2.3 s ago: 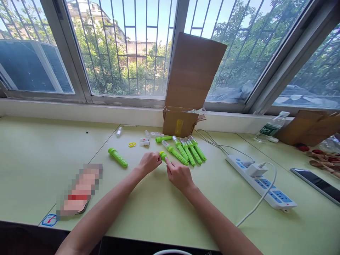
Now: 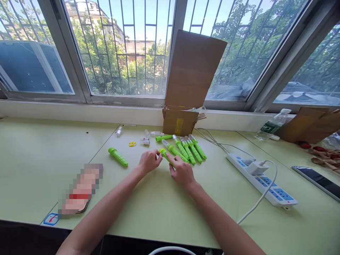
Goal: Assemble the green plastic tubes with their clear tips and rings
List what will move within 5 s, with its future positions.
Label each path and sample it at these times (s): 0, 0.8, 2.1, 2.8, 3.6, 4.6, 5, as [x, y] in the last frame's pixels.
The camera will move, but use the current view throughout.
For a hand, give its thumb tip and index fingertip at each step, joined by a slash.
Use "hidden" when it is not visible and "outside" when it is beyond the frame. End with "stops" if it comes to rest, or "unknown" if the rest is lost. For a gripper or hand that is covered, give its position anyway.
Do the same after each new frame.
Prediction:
right hand: [171, 165]/[166, 154] [172, 166]/[167, 154] [173, 164]/[170, 152] [177, 165]/[167, 155] [174, 164]/[171, 151] [177, 163]/[167, 153] [178, 164]/[168, 153]

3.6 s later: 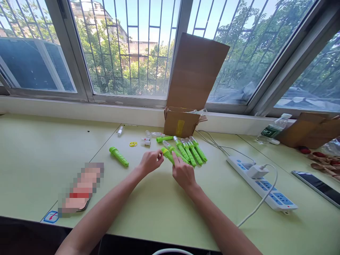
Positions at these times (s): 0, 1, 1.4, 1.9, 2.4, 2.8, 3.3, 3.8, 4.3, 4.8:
left hand: [162, 156]/[162, 157] [162, 154]/[162, 155] [164, 154]/[165, 157] [162, 151]/[162, 149] [167, 150]/[169, 148] [166, 152]/[170, 150] [166, 151]/[170, 152] [164, 149]/[165, 144] [157, 145]/[156, 147] [149, 143]/[146, 138]
right hand: [175, 165]/[172, 153] [178, 165]/[168, 154] [179, 166]/[169, 155] [176, 161]/[174, 150] [171, 163]/[169, 154] [169, 163]/[168, 157] [171, 161]/[165, 160] [173, 159]/[168, 163] [168, 164]/[165, 158] [168, 166]/[166, 158]

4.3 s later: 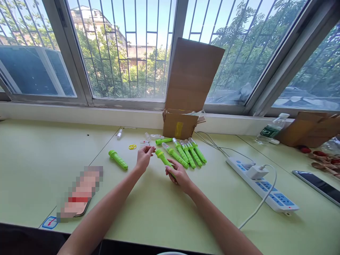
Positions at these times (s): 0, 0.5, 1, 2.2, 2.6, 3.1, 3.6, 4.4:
clear plastic tip: [145, 144] [145, 144] [147, 145] [150, 149] [153, 150] [153, 152] [153, 151] [156, 149]
left hand: [156, 147]/[155, 149] [147, 145]/[145, 141] [146, 150]/[147, 142] [150, 144]/[149, 149] [153, 147]/[150, 150] [154, 147]/[151, 150] [157, 149]/[155, 152] [158, 150]/[159, 148]

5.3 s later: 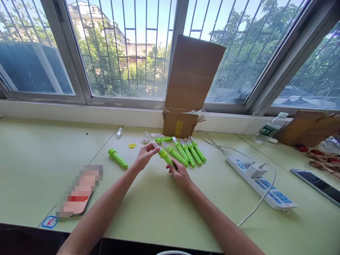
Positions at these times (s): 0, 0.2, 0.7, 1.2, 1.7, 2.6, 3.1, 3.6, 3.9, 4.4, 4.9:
yellow plastic ring: [164, 154] [166, 152] [169, 149] [169, 149] [171, 152] [170, 153] [169, 154] [168, 154] [167, 155] [167, 155] [164, 156]
clear plastic tip: [157, 147] [161, 145] [164, 140] [166, 139] [168, 143] [167, 144] [166, 146] [165, 146] [164, 146] [162, 147] [159, 149]
clear cap with white end: [120, 132] [120, 132] [120, 132] [120, 132] [120, 132] [120, 132] [119, 128] [132, 124] [141, 137] [150, 142] [150, 139]
left hand: [160, 149]/[160, 145] [164, 154]/[164, 148] [171, 161]/[172, 158] [160, 150]/[160, 148] [134, 137]/[134, 136] [124, 139]/[123, 134] [122, 133]/[121, 130] [134, 125]/[130, 124] [140, 140]/[140, 136] [145, 139]/[145, 136] [143, 133]/[145, 132]
right hand: [168, 165]/[167, 166] [169, 162]/[167, 165] [170, 160]/[167, 157] [170, 161]/[171, 158] [170, 163]/[172, 158] [170, 164]/[171, 160] [169, 165]/[170, 160] stops

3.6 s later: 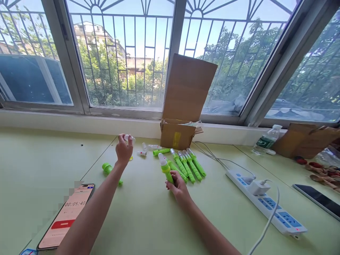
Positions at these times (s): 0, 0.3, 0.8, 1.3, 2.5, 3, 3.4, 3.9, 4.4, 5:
yellow plastic ring: [166, 169] [165, 170] [164, 170] [162, 171] [158, 172] [157, 171] [157, 170] [158, 170] stops
clear plastic tip: [163, 160] [161, 161] [159, 161] [156, 164] [153, 167] [151, 167] [151, 167] [151, 167] [152, 169] [153, 170]
clear cap with white end: [129, 138] [137, 151] [145, 159] [146, 156] [144, 165] [143, 164] [143, 166] [143, 167] [144, 169] [146, 170]
left hand: [130, 138]/[126, 136] [136, 153]/[137, 150] [141, 153]/[142, 150] [139, 148]/[141, 146] [150, 161]/[148, 164] [148, 161]/[147, 164] [147, 161]/[146, 163] [149, 162]/[146, 164] [149, 162]/[146, 167] [152, 164]/[148, 168]
right hand: [166, 182]/[167, 177] [166, 182]/[167, 177] [166, 183]/[166, 175] [165, 184]/[165, 176] [169, 184]/[170, 175] [169, 180]/[170, 171] [173, 175]/[173, 168] [172, 178]/[174, 168] [173, 175]/[174, 168] [176, 172]/[175, 167]

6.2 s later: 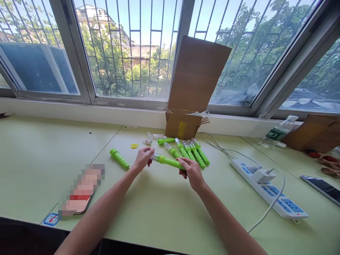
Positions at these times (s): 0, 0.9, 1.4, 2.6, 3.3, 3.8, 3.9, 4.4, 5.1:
green plastic tube: [173, 163] [170, 164] [169, 167] [175, 169] [177, 167] [176, 168] [176, 167] [176, 172] [177, 167]
yellow plastic ring: [162, 159] [160, 160] [159, 162] [167, 167] stops
clear plastic tip: [156, 157] [155, 157] [154, 158] [161, 166] [165, 163] [161, 168] stops
left hand: [155, 150]/[153, 155] [153, 151]/[151, 157] [152, 151]/[147, 157] [156, 168]/[156, 168] [158, 164]/[160, 162] [166, 177]/[158, 174] [162, 175]/[157, 174] [159, 164]/[161, 165] [171, 175]/[160, 168]
right hand: [179, 159]/[176, 160] [171, 169]/[171, 164] [172, 164]/[171, 175] [180, 171]/[181, 173] [181, 168]/[182, 171] [178, 164]/[180, 168] [178, 164]/[179, 168] [180, 176]/[181, 180] [180, 163]/[182, 167]

